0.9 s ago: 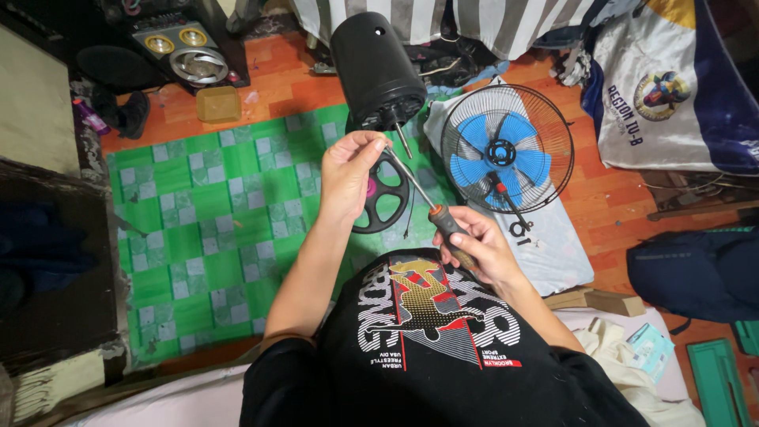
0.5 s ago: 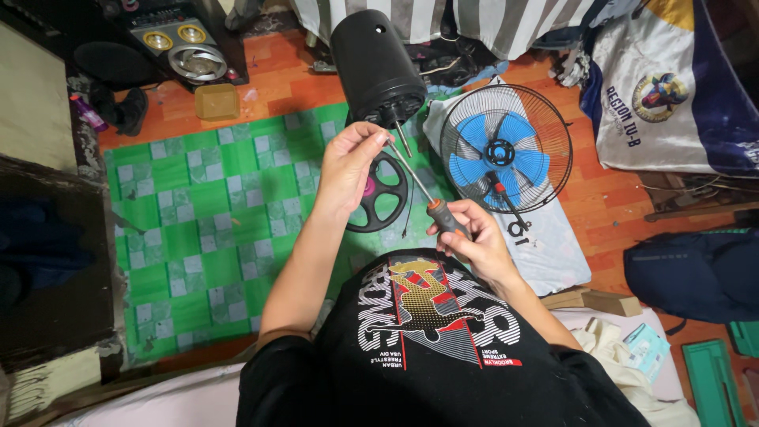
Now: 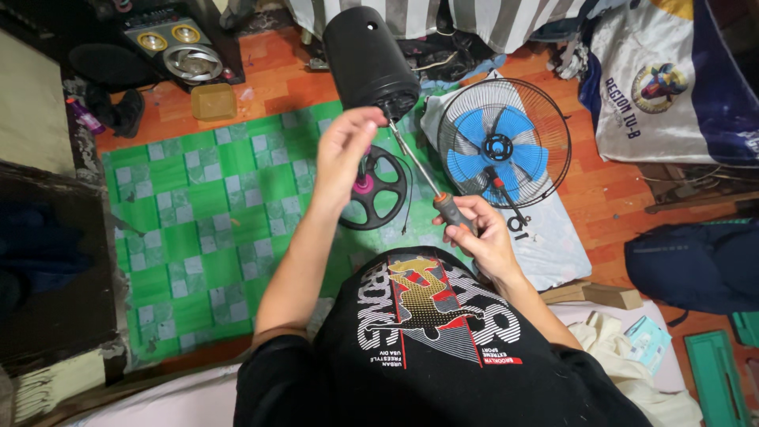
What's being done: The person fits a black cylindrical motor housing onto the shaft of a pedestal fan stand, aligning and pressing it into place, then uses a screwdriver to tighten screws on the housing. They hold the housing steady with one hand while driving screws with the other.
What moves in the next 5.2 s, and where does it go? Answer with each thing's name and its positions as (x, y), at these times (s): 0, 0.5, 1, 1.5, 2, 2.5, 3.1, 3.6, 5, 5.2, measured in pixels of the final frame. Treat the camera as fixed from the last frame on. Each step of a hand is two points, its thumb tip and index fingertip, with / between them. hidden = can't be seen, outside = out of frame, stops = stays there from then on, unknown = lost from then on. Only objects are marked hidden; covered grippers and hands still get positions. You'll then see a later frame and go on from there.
screwdriver with gray and orange handle: (444, 203) (447, 193) (432, 187) (429, 184) (426, 181) (423, 177) stops
left hand: (371, 127)/(376, 117) (378, 37)/outside (392, 43)/(360, 3) (393, 47)/(364, 6) (394, 47)/(364, 6) (391, 43)/(361, 3) (394, 44)/(363, 5) (391, 44)/(362, 3) (388, 47)/(357, 8) (387, 46)/(355, 7)
right hand: (449, 231)/(449, 203) (452, 219)/(452, 196) (439, 211)/(438, 185) (436, 207)/(437, 182) (433, 205)/(433, 180) (434, 196)/(426, 178) (431, 200)/(427, 180) (445, 191)/(427, 186) (448, 188)/(430, 183) (448, 182)/(427, 181)

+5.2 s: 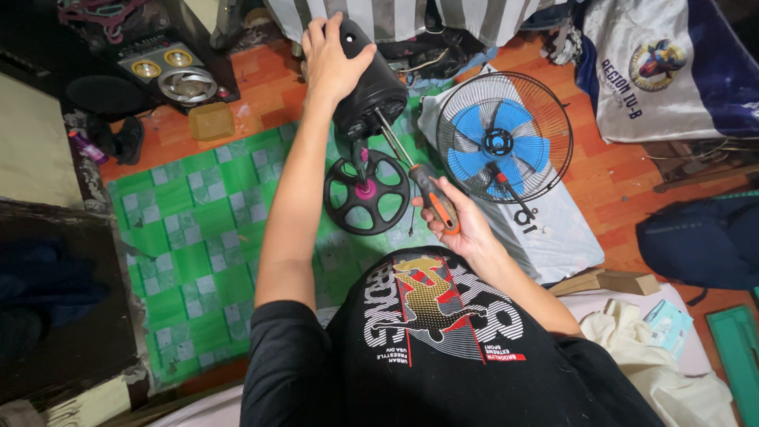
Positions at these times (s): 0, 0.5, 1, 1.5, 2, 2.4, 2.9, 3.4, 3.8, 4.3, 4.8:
right hand: (444, 180)/(424, 181) (437, 195)/(431, 188) (442, 190)/(431, 187) (450, 181)/(431, 174) (444, 192)/(435, 191) (445, 193)/(438, 184) (454, 179)/(433, 183) (451, 184)/(436, 188) (448, 185)/(426, 183) (446, 193)/(435, 190) (455, 185)/(432, 193)

